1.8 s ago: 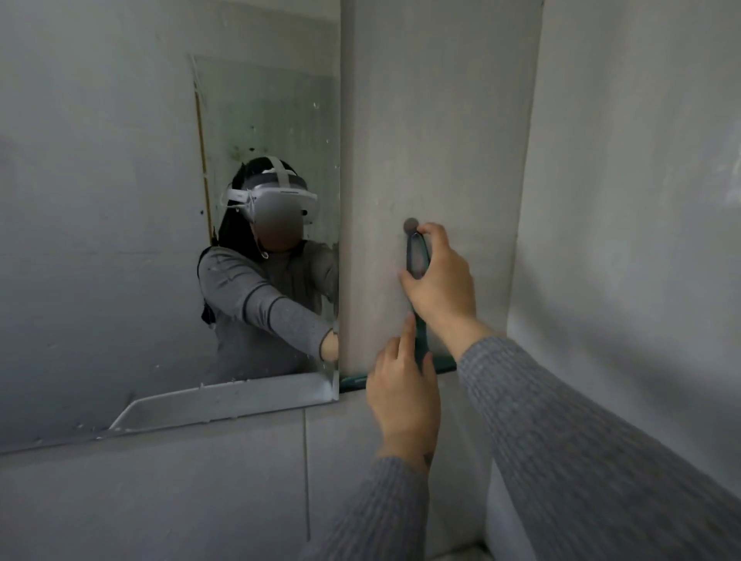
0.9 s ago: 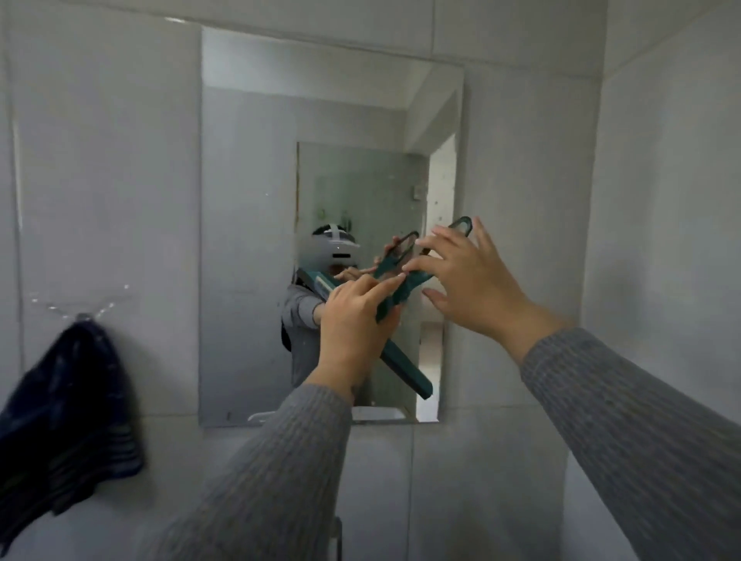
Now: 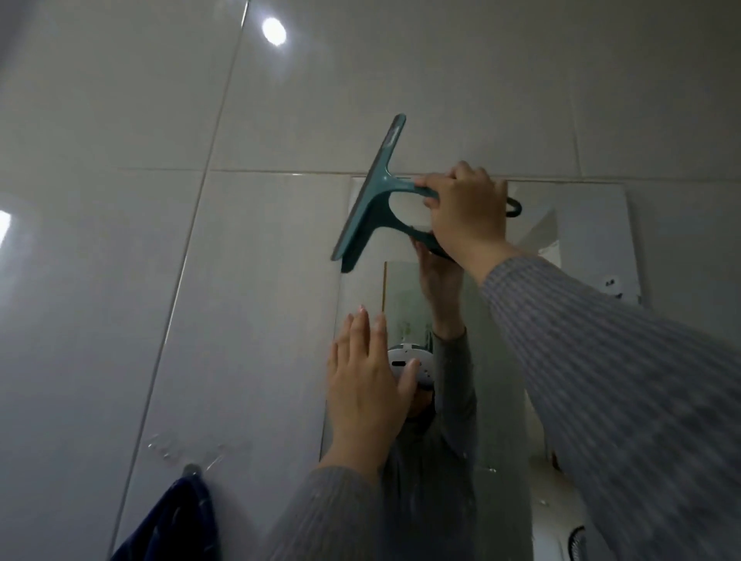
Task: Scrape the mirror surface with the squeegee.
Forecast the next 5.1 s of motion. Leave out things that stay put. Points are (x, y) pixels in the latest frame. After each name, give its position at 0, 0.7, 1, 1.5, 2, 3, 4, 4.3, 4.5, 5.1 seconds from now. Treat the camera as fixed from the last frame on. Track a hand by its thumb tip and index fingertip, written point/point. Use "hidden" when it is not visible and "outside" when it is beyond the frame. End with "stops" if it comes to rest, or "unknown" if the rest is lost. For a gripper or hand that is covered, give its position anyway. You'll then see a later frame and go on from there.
teal squeegee: (397, 185) (482, 200) (572, 206) (618, 257) (509, 286) (468, 321) (580, 414) (526, 427) (482, 433) (420, 461)
left hand: (418, 356)/(378, 308) (432, 368)/(382, 304) (434, 370)/(381, 305) (432, 371)/(380, 307) (417, 398)/(370, 327) (412, 404)/(368, 335) (423, 407)/(378, 348) (399, 366)/(378, 337) (389, 368)/(372, 344) (389, 394)/(377, 360)
right hand: (431, 188)/(420, 169) (515, 212)/(498, 187) (610, 223)/(585, 198) (624, 270)/(616, 262) (494, 290)/(497, 290) (489, 335)/(476, 317) (547, 433)/(555, 425) (494, 448)/(497, 433) (456, 465)/(462, 438) (430, 513)/(414, 464)

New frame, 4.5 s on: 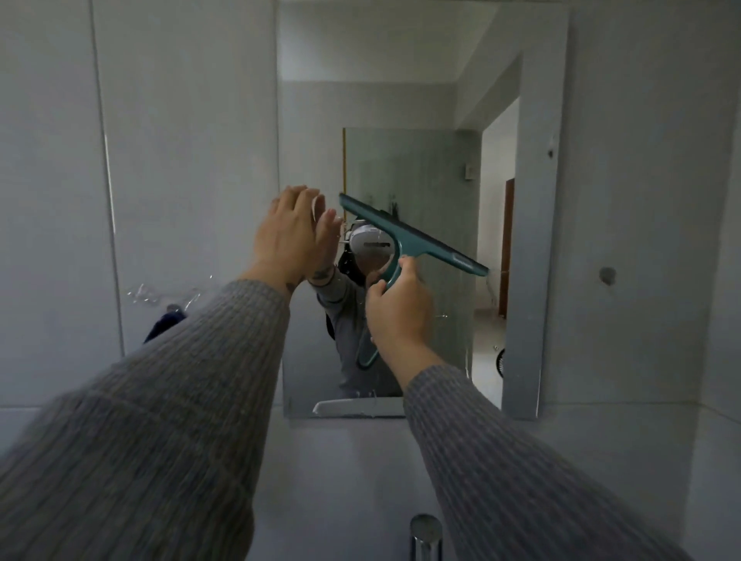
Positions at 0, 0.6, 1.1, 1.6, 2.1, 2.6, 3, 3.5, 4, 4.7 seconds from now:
teal squeegee: (406, 251) (355, 277) (385, 290) (486, 290) (492, 329) (415, 351) (342, 364) (364, 377) (440, 371) (488, 412)
left hand: (329, 207)/(314, 188) (332, 231)/(321, 204) (340, 278)/(324, 224) (340, 279)/(325, 225) (341, 278)/(324, 225) (341, 278)/(325, 224) (340, 276)/(325, 223) (345, 288)/(323, 233) (388, 342)/(374, 289) (393, 346)/(377, 290)
right hand: (386, 277)/(393, 259) (366, 310)/(355, 280) (427, 302)/(390, 280) (501, 326)/(481, 288) (473, 356)/(481, 325) (394, 380)/(407, 349) (351, 412)/(343, 360) (399, 388)/(372, 361) (482, 400)/(445, 364) (498, 457)/(483, 412)

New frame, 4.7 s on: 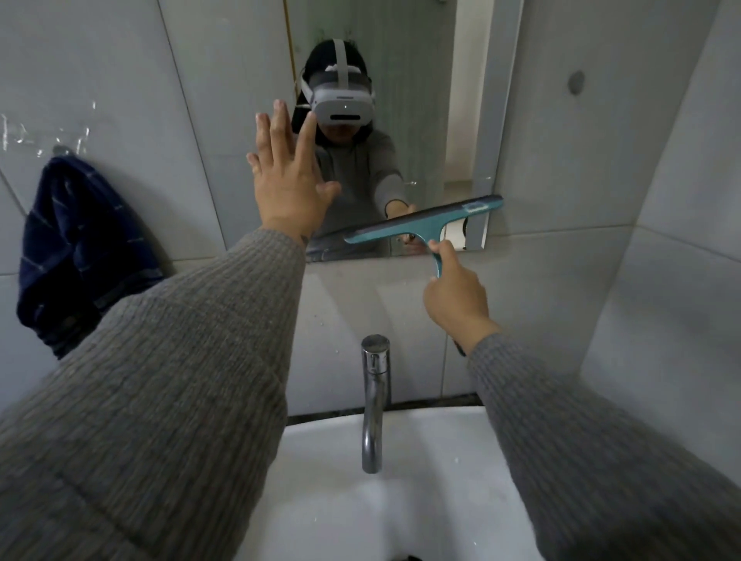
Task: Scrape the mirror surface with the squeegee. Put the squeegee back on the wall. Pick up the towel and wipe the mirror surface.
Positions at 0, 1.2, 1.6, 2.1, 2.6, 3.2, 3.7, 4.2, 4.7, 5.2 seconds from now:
teal squeegee: (431, 236) (408, 319) (476, 288) (573, 214) (594, 166) (580, 185) (584, 181) hidden hidden hidden
dark blue striped towel: (79, 254) (79, 254) (79, 254) (79, 254) (79, 254) (79, 254) (79, 254) (79, 254) (95, 259) (66, 73)
left hand: (335, 183)/(310, 114) (361, 252)/(360, 215) (468, 301)/(478, 264) (567, 247)/(564, 182) (545, 219)/(577, 146) (534, 234)/(553, 183) (338, 171)/(338, 153) (51, 182)/(15, 145) (69, 209)/(13, 146) outside
right hand: (440, 280)/(430, 243) (421, 329)/(428, 296) (515, 295)/(506, 275) (581, 124)/(626, 110) (564, 113)/(606, 60) (548, 143)/(590, 86) (388, 123)/(382, 125) (107, 178)/(96, 149) (77, 173)/(61, 146) outside

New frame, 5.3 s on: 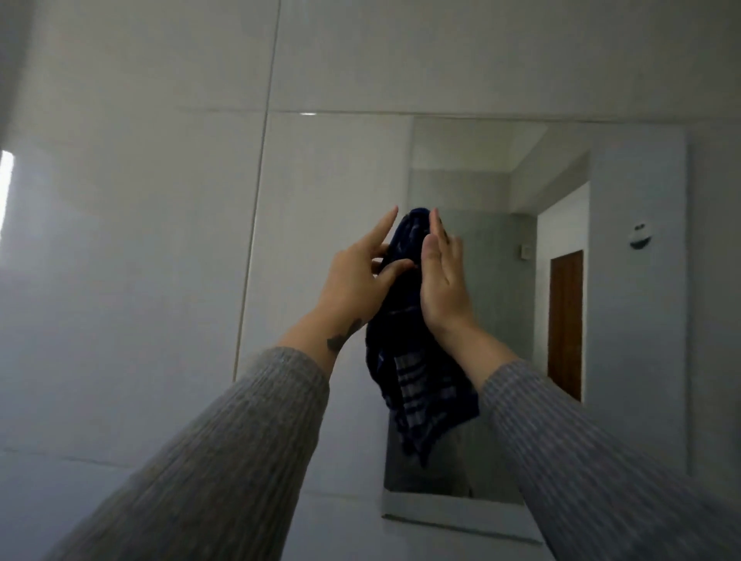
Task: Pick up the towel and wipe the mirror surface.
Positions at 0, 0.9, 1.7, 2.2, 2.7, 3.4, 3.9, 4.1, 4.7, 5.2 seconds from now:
dark blue striped towel: (408, 335) (431, 235) (540, 227) (632, 256) (539, 285) (450, 332) (591, 344) (630, 374) (518, 403) (434, 435)
left hand: (408, 257)/(394, 203) (431, 276)/(402, 226) (434, 279)/(405, 228) (438, 282)/(408, 228) (437, 281)/(406, 229) (412, 342)/(397, 292) (409, 347)/(401, 293) (411, 348)/(401, 294) (411, 345)/(400, 296) (387, 428)/(364, 381)
right hand: (430, 235)/(435, 208) (417, 166)/(422, 129) (527, 155)/(545, 117) (646, 182)/(676, 149) (534, 212)/(562, 178) (419, 271)/(423, 232) (577, 276)/(599, 240) (630, 302)/(656, 271) (499, 335)/(518, 300) (393, 395)/(390, 354)

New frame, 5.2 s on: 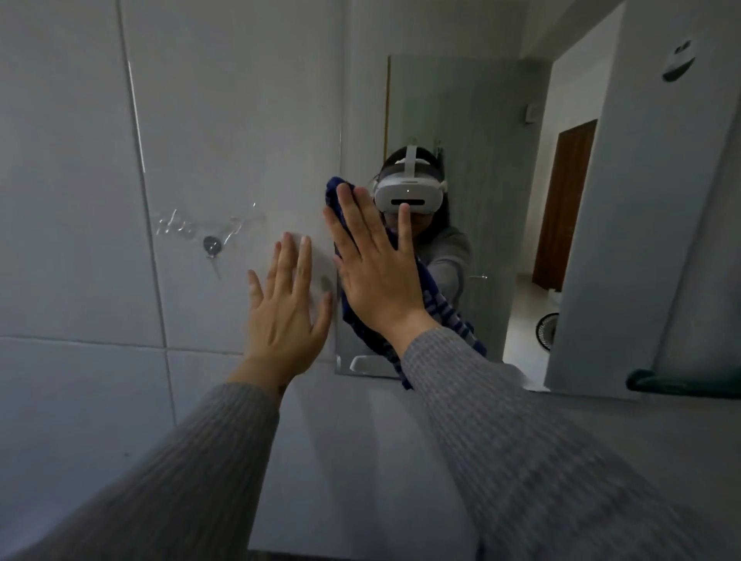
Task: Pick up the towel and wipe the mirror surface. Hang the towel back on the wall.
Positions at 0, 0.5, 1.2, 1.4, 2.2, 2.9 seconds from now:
dark blue striped towel: (388, 295) (527, 312) (537, 390) (478, 377) (282, 376) (193, 306)
left hand: (330, 289)/(301, 237) (358, 308)/(333, 246) (356, 309)/(332, 248) (356, 308)/(333, 248) (244, 280)/(244, 276) (174, 240)/(189, 232)
right hand: (340, 254)/(332, 204) (504, 255)/(523, 208) (515, 342)/(542, 302) (440, 329)/(466, 289) (258, 335)/(266, 268) (234, 238)/(218, 229)

